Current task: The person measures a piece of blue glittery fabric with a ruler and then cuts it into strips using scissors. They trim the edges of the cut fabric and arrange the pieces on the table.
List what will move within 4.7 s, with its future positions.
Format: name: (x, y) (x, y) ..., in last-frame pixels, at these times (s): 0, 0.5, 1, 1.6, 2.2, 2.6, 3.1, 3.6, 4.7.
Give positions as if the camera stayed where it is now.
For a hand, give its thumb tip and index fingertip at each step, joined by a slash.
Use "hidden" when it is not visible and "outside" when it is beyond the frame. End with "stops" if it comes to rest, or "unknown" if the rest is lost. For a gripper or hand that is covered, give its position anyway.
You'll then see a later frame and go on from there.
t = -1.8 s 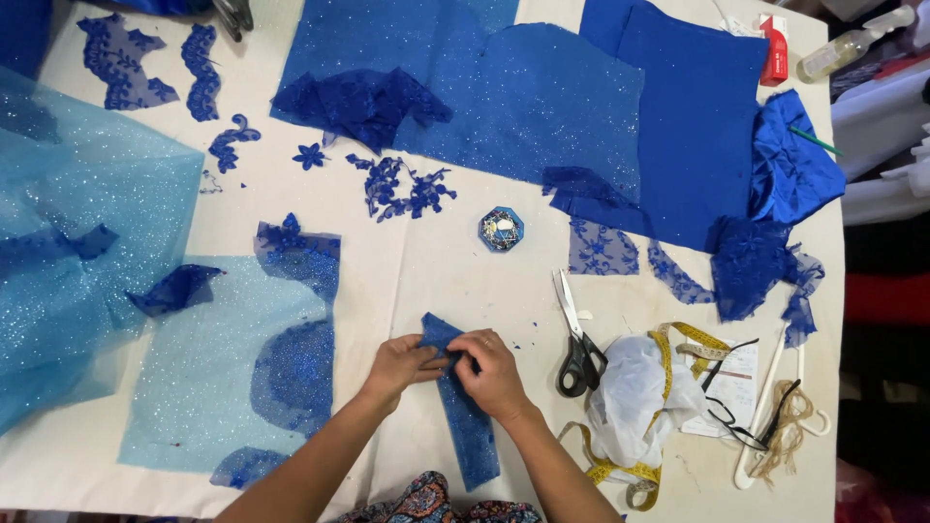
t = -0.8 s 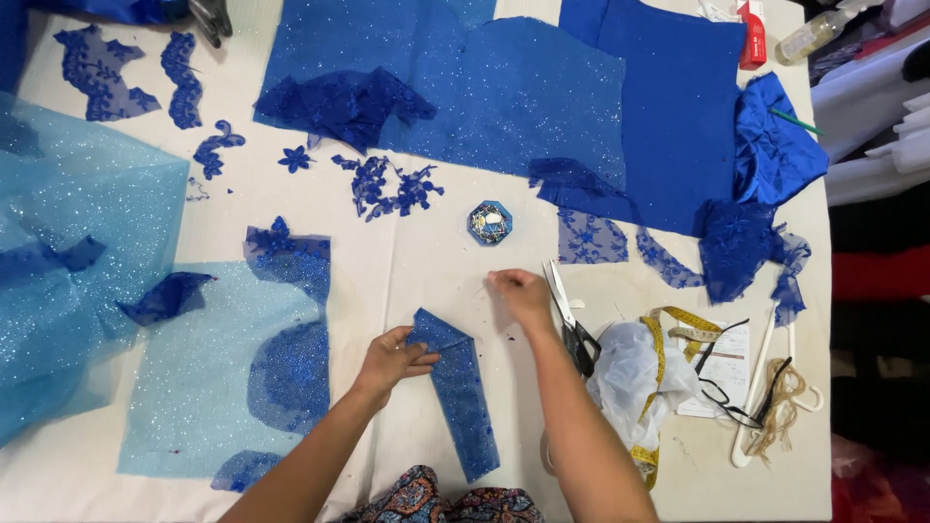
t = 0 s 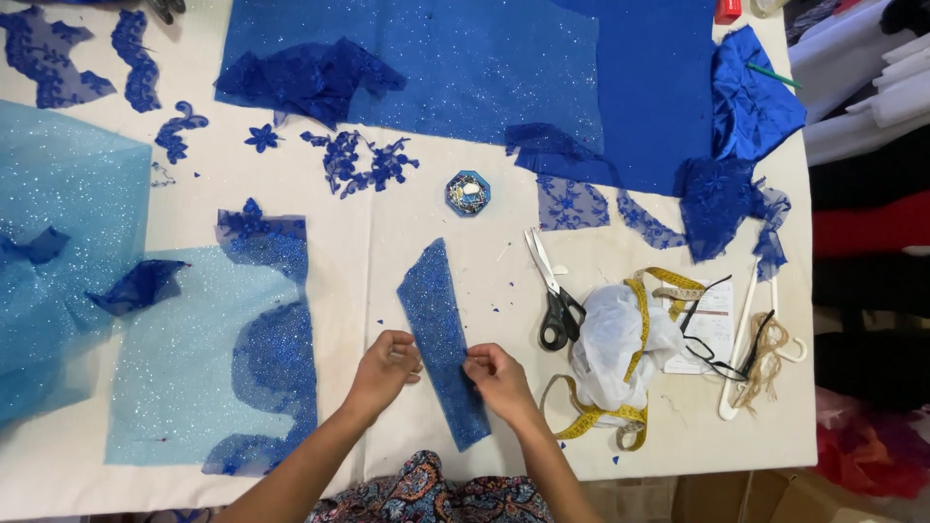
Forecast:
blue glittery lace bodice panel: (442, 343) (432, 325) (438, 341) (415, 351) (421, 353) (424, 352) (443, 325) stops
left hand: (416, 359)/(413, 342) (399, 362)/(392, 330) (402, 367)/(406, 346) (344, 350)/(332, 329) (355, 299)/(341, 302) (361, 290)/(363, 286) (394, 238)/(399, 229) (373, 252)/(366, 215) (402, 327)/(404, 296)
right hand: (465, 364)/(467, 354) (409, 412)/(424, 368) (389, 440)/(401, 405) (453, 372)/(454, 353) (435, 297)/(452, 288) (438, 280)/(449, 274) (492, 262)/(500, 251) (483, 299)/(498, 293) (458, 404)/(468, 386)

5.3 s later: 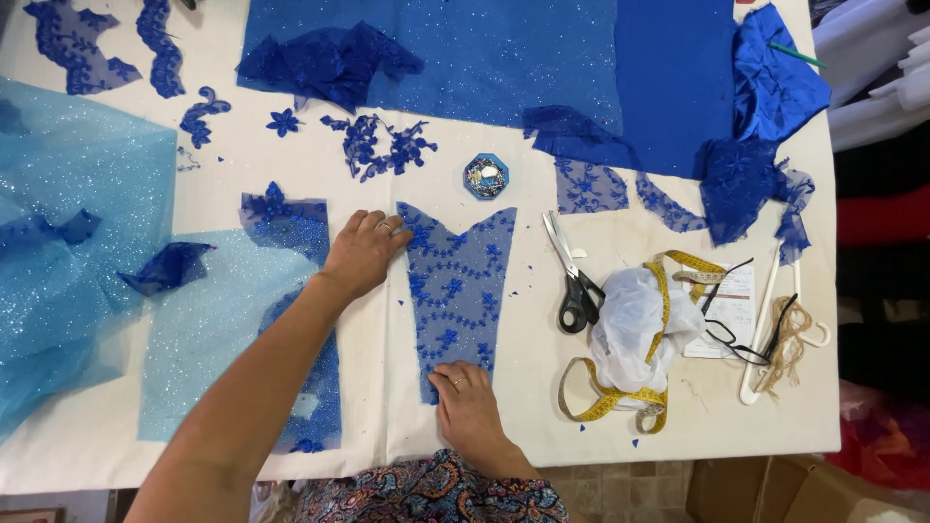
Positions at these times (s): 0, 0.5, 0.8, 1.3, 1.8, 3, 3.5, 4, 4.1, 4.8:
left hand: (381, 250)/(407, 234) (396, 250)/(416, 233) (392, 251)/(407, 237) (436, 287)/(417, 233) (448, 306)/(427, 241) (467, 330)/(448, 268) (465, 329)/(446, 266) (396, 368)/(396, 359) (400, 367)/(399, 357) (422, 358)/(423, 364)
right hand: (441, 395)/(432, 374) (436, 321)/(429, 301) (435, 323)/(424, 303) (440, 314)/(441, 292) (455, 321)/(468, 292) (476, 297)/(490, 267) (464, 280)/(485, 243) (531, 374)/(527, 364) (527, 377)/(521, 367) (506, 371)/(499, 368)

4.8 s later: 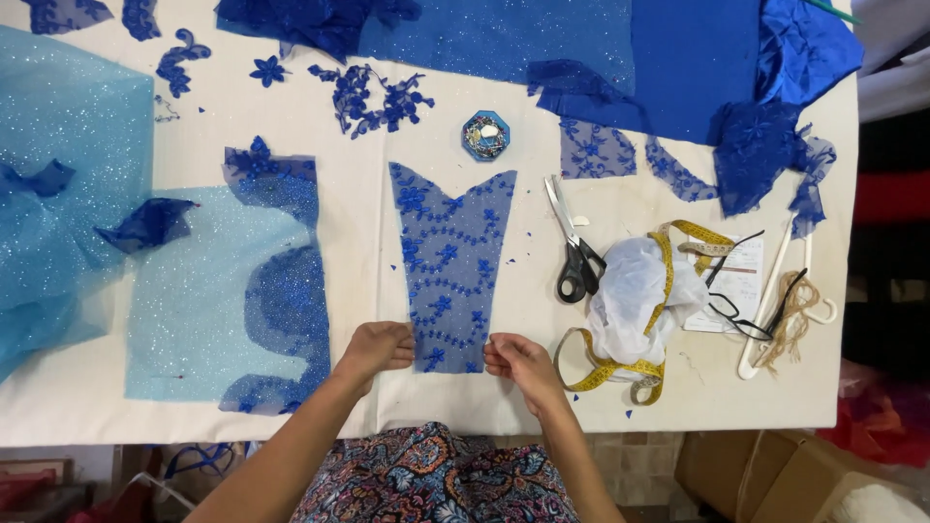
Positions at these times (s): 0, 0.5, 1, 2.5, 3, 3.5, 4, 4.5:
left hand: (411, 326)/(413, 332) (402, 363)/(398, 353) (420, 346)/(408, 346) (420, 323)/(407, 312) (413, 312)/(402, 302) (414, 295)/(401, 286) (398, 306)/(408, 293) (410, 336)/(415, 330)
right hand: (497, 342)/(491, 338) (499, 362)/(496, 354) (483, 357)/(489, 358) (477, 356)/(489, 358) (476, 356)/(488, 352) (475, 353)/(486, 350) (474, 349)/(484, 347) (428, 346)/(428, 337)

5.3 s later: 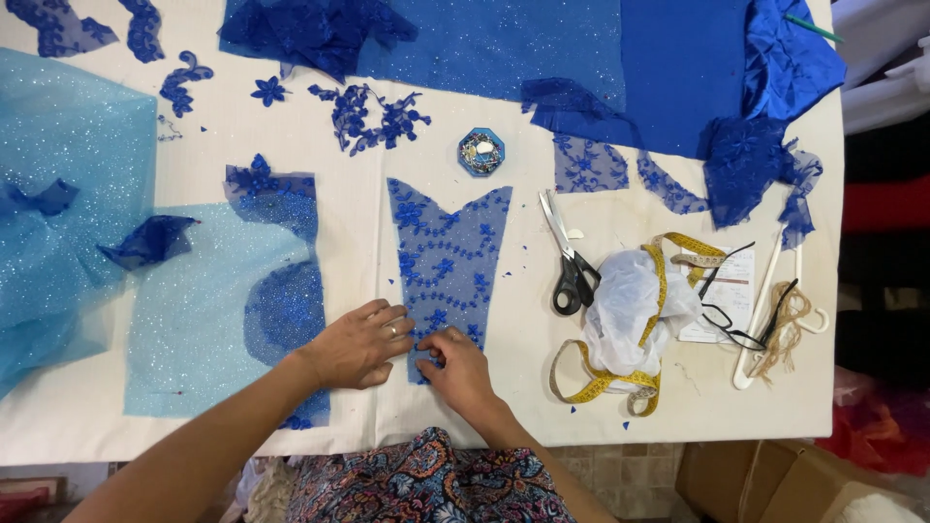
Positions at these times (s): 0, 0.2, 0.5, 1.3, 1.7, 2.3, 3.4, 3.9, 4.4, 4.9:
left hand: (388, 364)/(404, 346) (385, 367)/(403, 348) (390, 369)/(402, 350) (431, 317)/(400, 268) (453, 276)/(433, 226) (459, 263)/(436, 209) (499, 291)/(491, 227) stops
right hand: (421, 363)/(420, 350) (422, 365)/(417, 357) (417, 367)/(413, 353) (455, 309)/(462, 285) (455, 249)/(467, 224) (503, 217)/(504, 202) (570, 214)/(573, 204) (561, 211)/(570, 199) (556, 205)/(569, 198) (548, 194)/(560, 192)

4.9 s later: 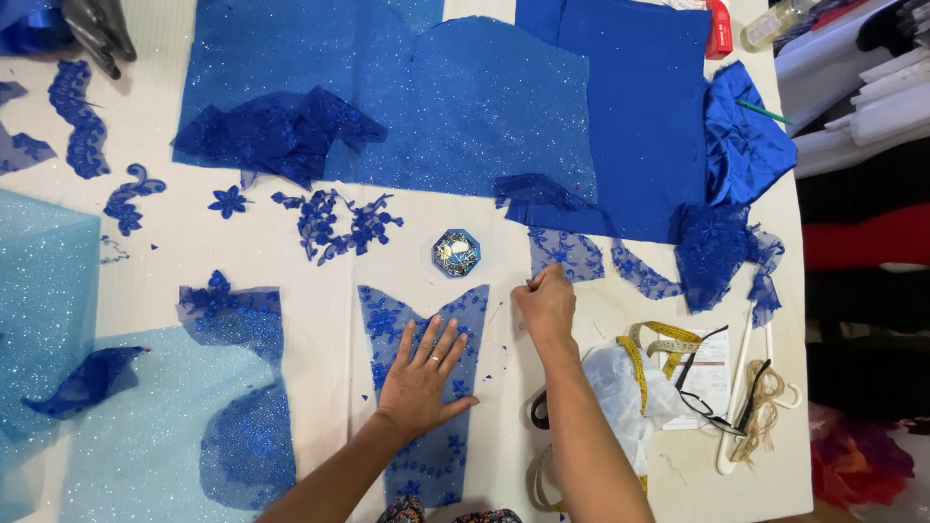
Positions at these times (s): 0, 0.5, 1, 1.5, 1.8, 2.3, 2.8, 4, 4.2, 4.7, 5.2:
small sewing pins: (529, 285) (502, 310) (505, 305) (507, 305) (507, 306) (509, 305) (522, 335) outside outside outside outside
left hand: (479, 403)/(467, 333) (478, 404)/(467, 333) (480, 403)/(468, 333) (481, 403)/(469, 332) (480, 403)/(468, 333) (481, 402)/(469, 332) (486, 409)/(469, 340) outside outside outside outside
right hand: (526, 290)/(537, 288) (503, 315)/(519, 313) (505, 315)/(515, 306) (503, 312)/(521, 310) (496, 312)/(513, 306) (504, 308)/(515, 303) (525, 354)/(525, 333) outside outside outside outside

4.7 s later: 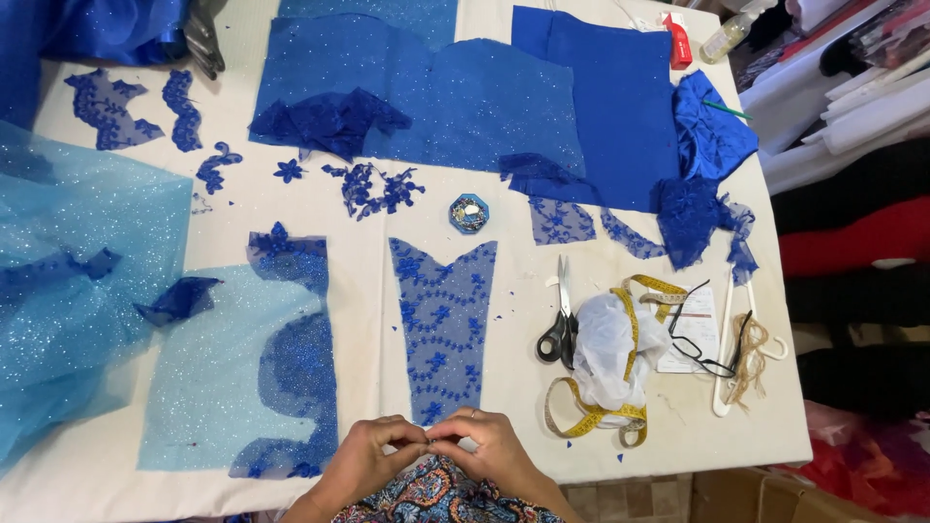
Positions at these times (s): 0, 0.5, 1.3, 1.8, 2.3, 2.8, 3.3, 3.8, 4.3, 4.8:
black-handled scissors: (561, 318) (561, 318) (561, 318) (561, 318) (561, 318) (561, 318) (561, 318) (561, 318) (559, 311) (599, 327)
white tulle bundle: (616, 346) (616, 346) (616, 346) (616, 346) (616, 346) (616, 346) (616, 346) (616, 346) (616, 346) (649, 346)
yellow measuring tape: (634, 344) (634, 344) (634, 344) (634, 344) (634, 344) (634, 344) (634, 344) (634, 344) (634, 344) (665, 328)
small sewing pins: (427, 442) (420, 432) (430, 429) (436, 457) (427, 443) (433, 413) (430, 408) (431, 407) (402, 415) (392, 422)
left hand: (428, 449)/(432, 447) (421, 442)/(429, 441) (432, 434)/(436, 435) (433, 465)/(438, 459) (433, 447)/(440, 441) (436, 421)/(439, 418) (429, 415)/(431, 409) (429, 414)/(429, 411) (393, 420)/(391, 422) (386, 430)/(382, 435)
right hand: (430, 448)/(426, 431) (428, 439)/(419, 423) (430, 431)/(431, 422) (444, 455)/(430, 450) (432, 443)/(431, 432) (434, 414)/(434, 409) (433, 408)/(431, 402) (434, 410)/(432, 403) (523, 340)/(534, 325) (579, 352)/(589, 339)

